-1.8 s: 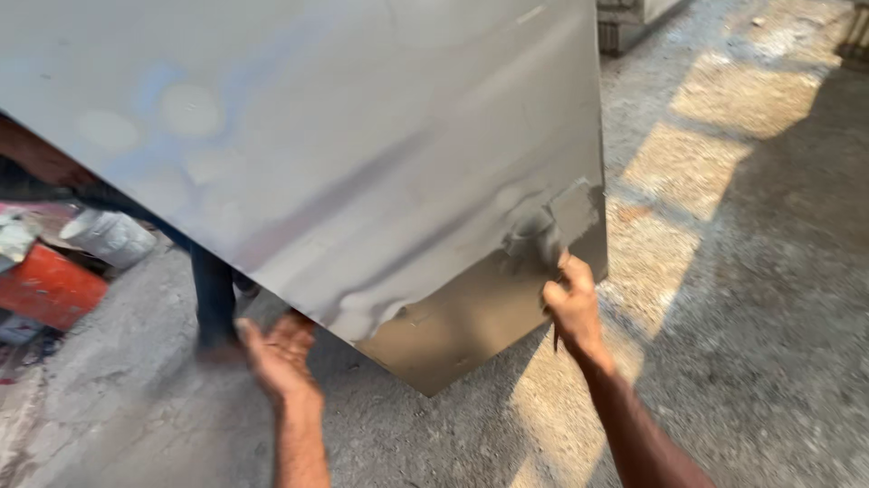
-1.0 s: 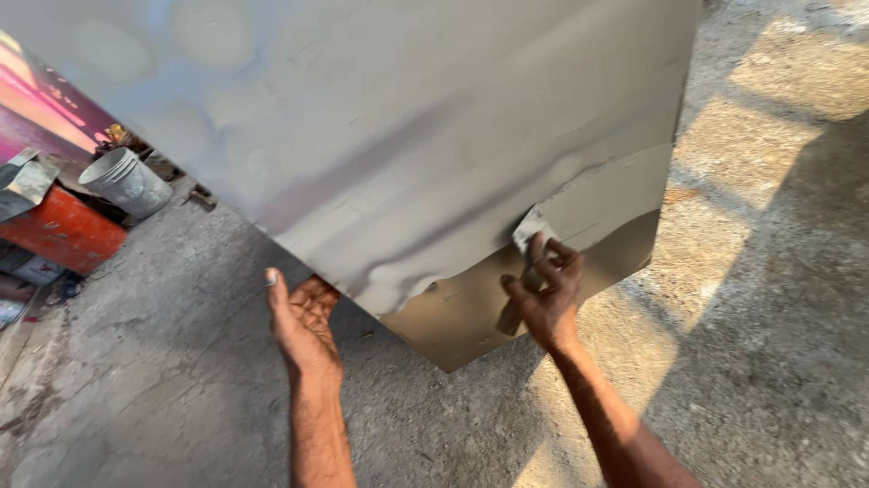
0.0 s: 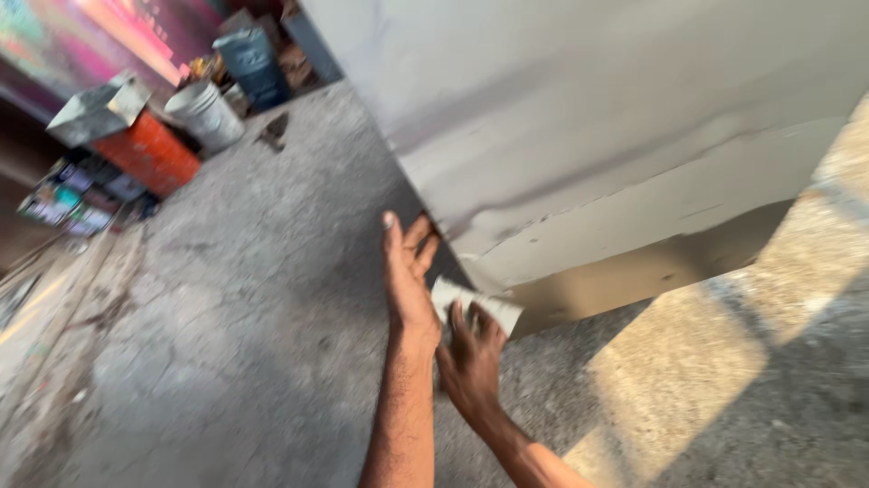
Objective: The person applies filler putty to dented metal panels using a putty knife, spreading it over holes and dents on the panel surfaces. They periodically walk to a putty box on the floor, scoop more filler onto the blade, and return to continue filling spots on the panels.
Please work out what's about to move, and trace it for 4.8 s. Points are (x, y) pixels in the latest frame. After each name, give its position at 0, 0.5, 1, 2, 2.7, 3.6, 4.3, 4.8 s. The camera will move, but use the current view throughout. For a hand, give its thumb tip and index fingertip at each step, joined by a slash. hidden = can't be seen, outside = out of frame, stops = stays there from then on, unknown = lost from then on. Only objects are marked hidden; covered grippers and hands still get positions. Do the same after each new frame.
wide putty knife: (472, 312) (796, 213) (713, 178) (514, 328) (767, 224) (603, 275) (472, 325) (756, 274)
left hand: (384, 220)/(397, 214) (353, 211)/(412, 199) (359, 208)/(408, 205) (373, 216)/(414, 204) (427, 271)/(439, 267) (422, 282)/(451, 274) (427, 293)/(456, 282) (417, 281)/(439, 272)
right hand: (441, 336)/(462, 292) (769, 215)/(816, 175) (706, 217)/(712, 181) (508, 356)/(514, 312) (743, 239)/(775, 200) (567, 292)/(597, 272) (445, 323)/(470, 298) (731, 278)/(783, 236)

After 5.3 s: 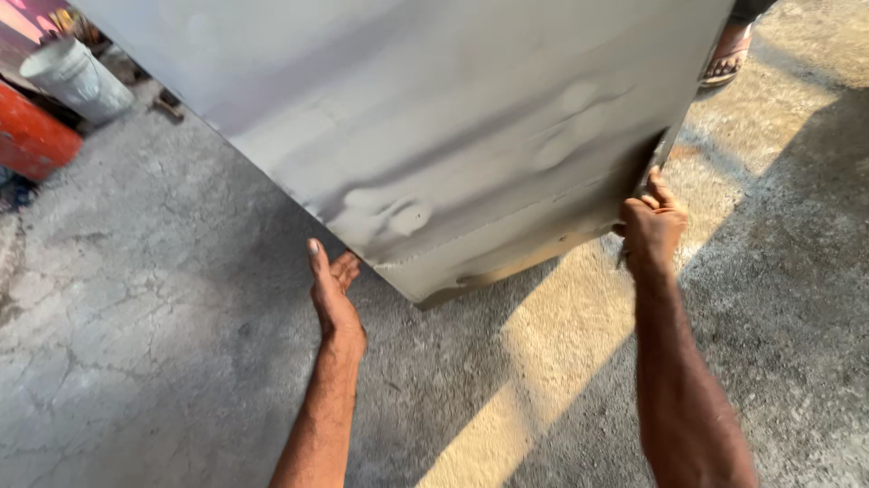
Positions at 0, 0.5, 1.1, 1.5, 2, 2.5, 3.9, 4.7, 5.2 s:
wide putty knife: (652, 169) (478, 249) (468, 329) (643, 253) (627, 224) (548, 267) (541, 260) (422, 310) (461, 323)
left hand: (311, 250)/(351, 250) (307, 253)/(361, 252) (315, 267)/(361, 253) (322, 278)/(353, 265) (314, 281)/(349, 272) (401, 297)/(382, 276) (459, 288)/(472, 292) (371, 345)/(394, 324) (386, 359)/(393, 322)
right hand: (624, 203)/(649, 163) (467, 283)/(479, 251) (474, 327)/(471, 319) (625, 253)/(656, 224) (604, 215)/(643, 199) (530, 293)/(549, 261) (510, 281)/(543, 247) (381, 317)/(417, 294) (433, 340)/(464, 319)

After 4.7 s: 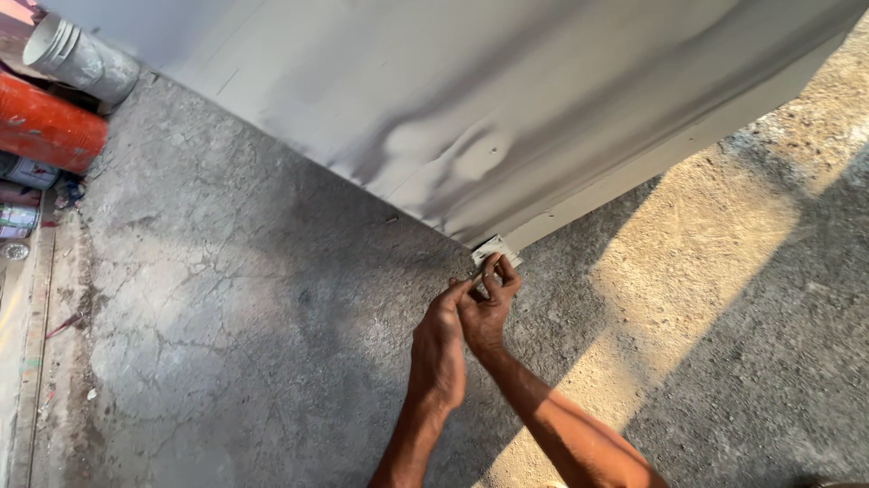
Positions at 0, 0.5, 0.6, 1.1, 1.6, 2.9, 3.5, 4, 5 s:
wide putty knife: (493, 258) (543, 267) (564, 232) (497, 260) (698, 222) (556, 218) (417, 282) outside hidden
left hand: (446, 318)/(463, 280) (472, 341)/(466, 283) (476, 343)/(471, 285) (468, 353)/(461, 313) (547, 307)/(531, 247) (487, 328)/(491, 255) (471, 348)/(473, 272) (664, 311)/(644, 240) (860, 452)/(796, 307)
right hand: (445, 272)/(483, 240) (511, 291)/(546, 262) (524, 259)/(571, 222) (451, 269)/(499, 235) (681, 216)/(724, 177) (540, 271)/(554, 206) (443, 320)/(434, 285) (846, 188)/(828, 173) unknown

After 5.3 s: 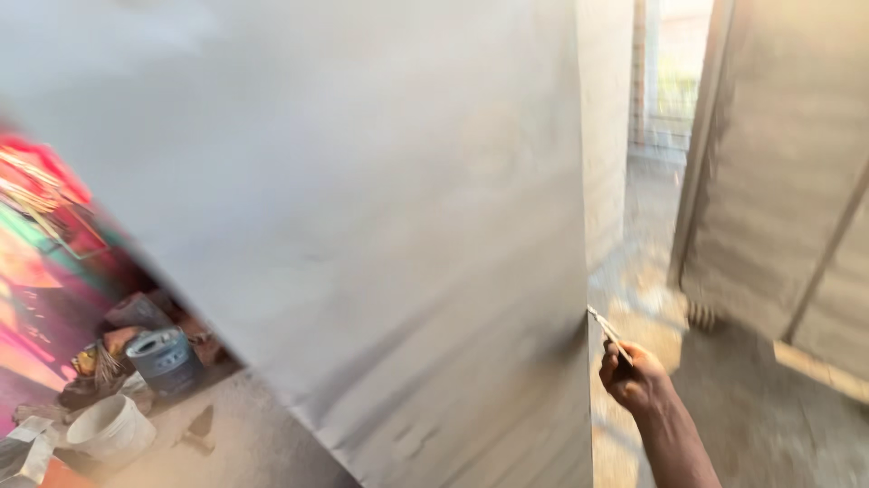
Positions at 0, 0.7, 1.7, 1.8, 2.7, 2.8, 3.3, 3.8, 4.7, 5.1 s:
wide putty knife: (607, 332) outside hidden hidden outside outside outside outside outside outside
flat rectangular scraper plate: hidden hidden (2, 443) (2, 443) (2, 443) (2, 443) (2, 443) (2, 443) (2, 443) (23, 442)
left hand: outside/(461, 460) (141, 205)/(18, 185) (41, 409)/outside (68, 475)/(56, 393) outside outside outside outside outside outside
right hand: (612, 335)/(607, 335) outside unknown

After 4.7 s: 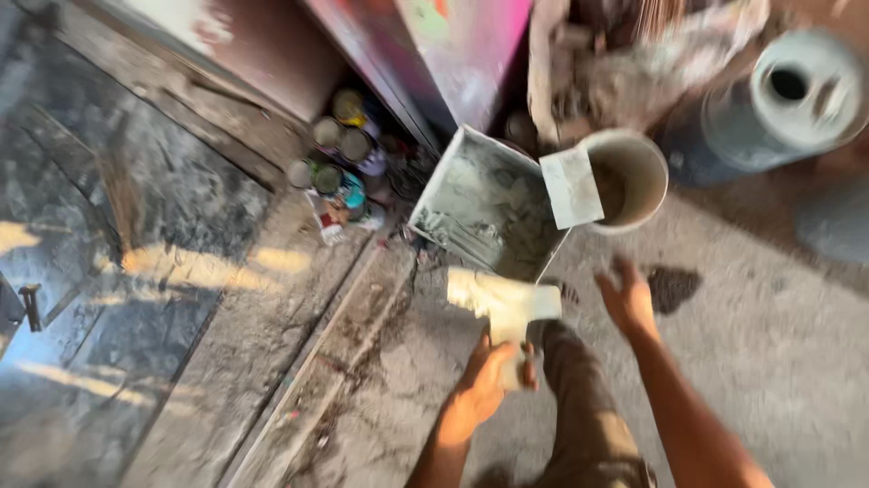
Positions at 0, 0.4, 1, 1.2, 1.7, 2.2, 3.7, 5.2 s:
wide putty knife: (505, 306) (516, 243) (506, 248) (503, 247) (510, 237) (495, 244) (525, 225) (509, 211)
flat rectangular scraper plate: (572, 187) (571, 197) (512, 251) (506, 242) (533, 215) (556, 229) (543, 211) (554, 232)
left hand: (522, 338)/(518, 321) (534, 258)/(534, 243) (519, 259)/(526, 267) (520, 264)/(528, 275) (522, 257)/(516, 235) (506, 259)/(507, 249) (536, 260)/(536, 243) (541, 252)/(506, 198)
right hand: (588, 262)/(609, 237) (559, 207)/(598, 163) (533, 267)/(516, 244) (517, 251)/(506, 231) (533, 222)/(541, 226) (552, 223)/(564, 225) (546, 233)/(549, 221) (569, 236)/(544, 226)

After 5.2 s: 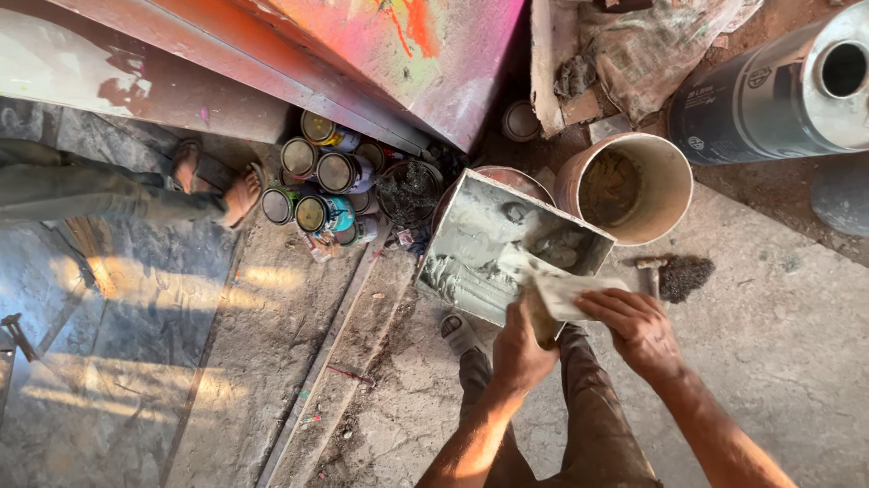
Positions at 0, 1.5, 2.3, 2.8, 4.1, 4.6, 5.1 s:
wide putty knife: (530, 281) (500, 287) (463, 292) (494, 292) (480, 297) (510, 338) outside
flat rectangular scraper plate: (580, 296) (591, 247) stops
left hand: (568, 328)/(526, 267) (424, 309)/(445, 308) (376, 292)/(412, 269) (374, 283)/(410, 266) (381, 289)/(417, 283) (376, 315)/(412, 297) (497, 325)/(496, 316)
right hand: (596, 301)/(569, 292) (505, 294)/(505, 263) (445, 297)/(443, 296) (484, 300)/(481, 283) (467, 303)/(462, 295) (521, 337)/(501, 316) outside

